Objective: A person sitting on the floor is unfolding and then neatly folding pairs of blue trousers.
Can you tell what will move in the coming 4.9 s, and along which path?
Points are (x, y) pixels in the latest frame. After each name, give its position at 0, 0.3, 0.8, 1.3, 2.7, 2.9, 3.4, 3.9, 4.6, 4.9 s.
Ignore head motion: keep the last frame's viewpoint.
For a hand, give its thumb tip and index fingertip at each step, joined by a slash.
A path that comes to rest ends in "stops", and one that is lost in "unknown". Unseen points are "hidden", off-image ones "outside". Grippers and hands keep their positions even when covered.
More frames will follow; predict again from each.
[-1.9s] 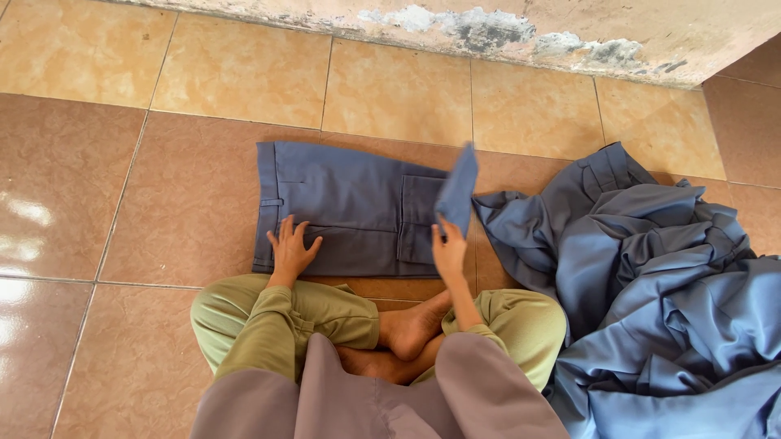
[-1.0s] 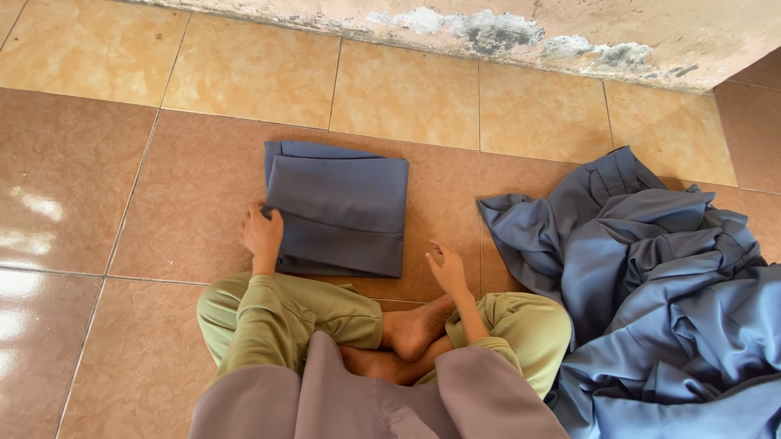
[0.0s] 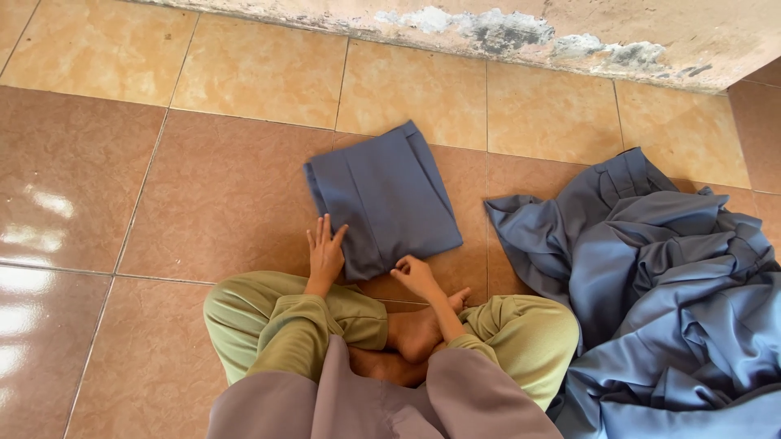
blue trousers: (383, 200) (387, 199) (387, 206) (387, 210) (389, 211) (386, 211) (385, 211) (385, 212) (385, 212) (395, 212)
left hand: (335, 244)/(346, 226) (377, 281)/(372, 255) (344, 257)/(344, 246) (341, 250)/(325, 237) (347, 244)/(328, 236) (347, 239)/(333, 237) (337, 238)/(332, 236) (332, 254)/(322, 258) (377, 277)/(370, 236) (389, 281)/(388, 241)
right hand: (392, 273)/(398, 267) (426, 260)/(419, 237) (402, 274)/(406, 259) (418, 259)/(434, 253) (424, 249)/(432, 245) (428, 251)/(437, 249) (417, 250)/(430, 240) (416, 247)/(431, 242) (420, 249)/(447, 242) (436, 231)/(449, 222)

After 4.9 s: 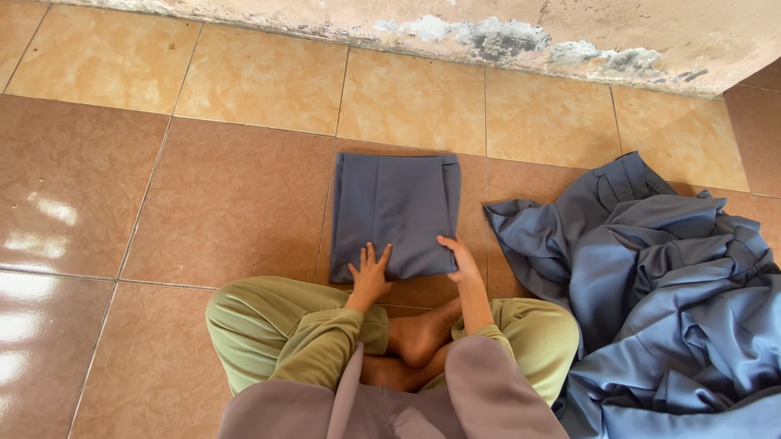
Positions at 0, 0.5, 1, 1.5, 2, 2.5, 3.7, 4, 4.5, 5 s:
blue trousers: (395, 216) (410, 187) (396, 204) (391, 203) (391, 202) (392, 202) (389, 210) (387, 214) (389, 229) (403, 228)
left hand: (391, 284)/(389, 245) (388, 280)/(386, 260) (350, 251)/(335, 241) (336, 246)/(329, 244) (335, 258)/(328, 258) (328, 256)/(324, 257) (328, 215)/(326, 218) (338, 224)/(324, 227) (344, 232)/(340, 225) (351, 217)/(349, 213)
right hand: (436, 234)/(449, 225) (351, 227)/(353, 206) (387, 244)/(386, 234) (444, 247)/(455, 243) (451, 237)/(452, 247) (453, 242)/(450, 250) (451, 224)/(455, 220) (439, 228)/(453, 222) (438, 229)/(444, 242) (455, 223)/(464, 229)

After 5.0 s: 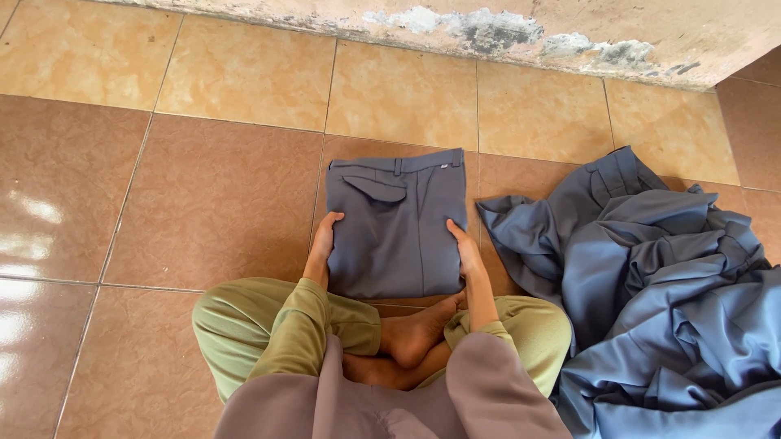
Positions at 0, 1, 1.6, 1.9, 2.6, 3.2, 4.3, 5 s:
blue trousers: (395, 226) (199, 291) outside (123, 435) (140, 401) stops
left hand: (342, 215)/(341, 210) (38, 424)/(51, 385) outside outside outside outside (121, 313)/(49, 325) (390, 231)/(359, 199)
right hand: (447, 220)/(457, 226) (268, 258)/(271, 240) (113, 395)/(105, 364) (165, 382)/(156, 347) (112, 430)/(78, 408) (130, 436)/(98, 421) (160, 290)/(152, 247) (429, 235)/(452, 206)

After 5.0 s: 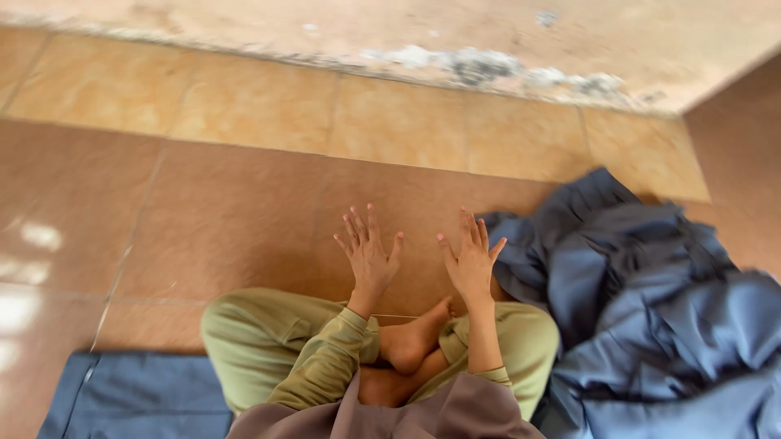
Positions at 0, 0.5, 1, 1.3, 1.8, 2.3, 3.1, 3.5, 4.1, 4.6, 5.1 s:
blue trousers with red label: hidden outside outside (769, 403) (638, 343) (575, 323) (520, 253) (403, 215) (367, 214) stops
left hand: (401, 235)/(370, 205) (566, 300)/(554, 259) (584, 370)/(588, 329) (604, 336)/(590, 327) (528, 269)/(543, 281) (512, 273)/(519, 282) (459, 246)/(452, 238) (349, 224)/(334, 215) (397, 272)/(368, 225) (350, 239)/(350, 236) (300, 232)/(316, 234)
right hand: (439, 238)/(460, 209) (596, 307)/(637, 302) (625, 389)/(641, 406) (633, 368)/(632, 369) (570, 336)/(576, 316) (600, 375)/(617, 380) (612, 280)/(595, 276) (494, 207)/(487, 215) (423, 252)/(433, 241) (418, 257)/(430, 244) (348, 272)/(370, 233)

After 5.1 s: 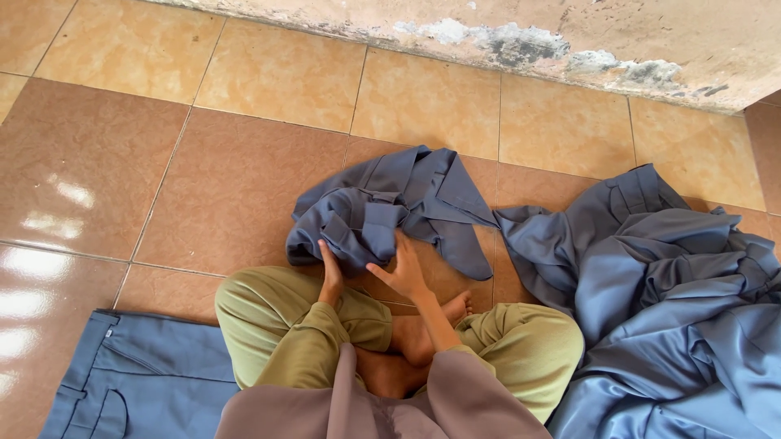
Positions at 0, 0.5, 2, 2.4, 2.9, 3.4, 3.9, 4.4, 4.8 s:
blue trousers with red label: (384, 212) (386, 218) (378, 219) (354, 226) (359, 221) (437, 177) (418, 207) (405, 202) (344, 205)
left hand: (318, 221)/(333, 223) (360, 266)/(345, 236) (305, 209)/(292, 211) (280, 214)/(260, 204) (257, 196)/(254, 176) (261, 208)/(257, 181) (383, 245)/(377, 231) (364, 244)/(358, 236) (278, 239)/(267, 234)
right hand: (364, 266)/(390, 227) (377, 271)/(385, 256) (374, 253)/(370, 240) (404, 286)/(409, 278) (454, 228)/(457, 213) (566, 210)/(583, 202) (479, 262)/(479, 258) (493, 258)/(494, 257) (478, 265)/(479, 238)

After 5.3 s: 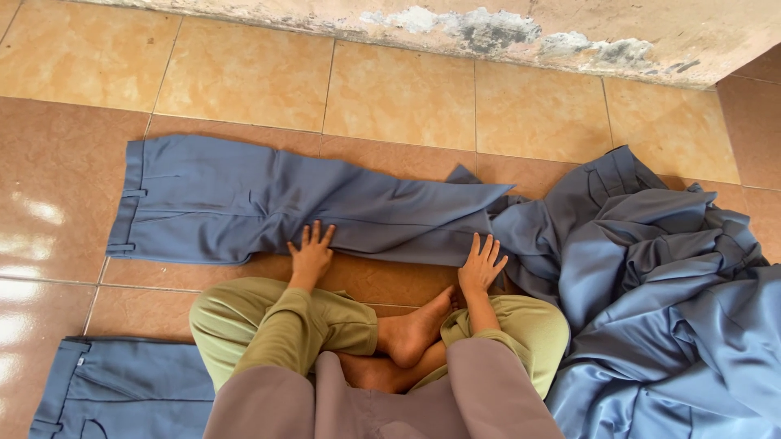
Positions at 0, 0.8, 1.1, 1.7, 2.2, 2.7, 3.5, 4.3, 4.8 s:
blue trousers with red label: (311, 205) (260, 207) (265, 212) stops
left hand: (326, 251)/(333, 226) (329, 249)/(331, 230) (339, 255)/(327, 244) (372, 226)/(373, 225) (374, 215)/(374, 214) (346, 261)/(334, 237) (362, 281)/(343, 232) (319, 256)/(329, 254) (324, 259)/(330, 256)
right hand: (474, 261)/(478, 234) (441, 255)/(440, 243) (453, 246)/(459, 255) (443, 260)/(445, 239) (442, 261)/(444, 241) (439, 262)/(441, 246) (401, 194)/(403, 194) (462, 246)/(459, 252) (461, 255)/(470, 255)

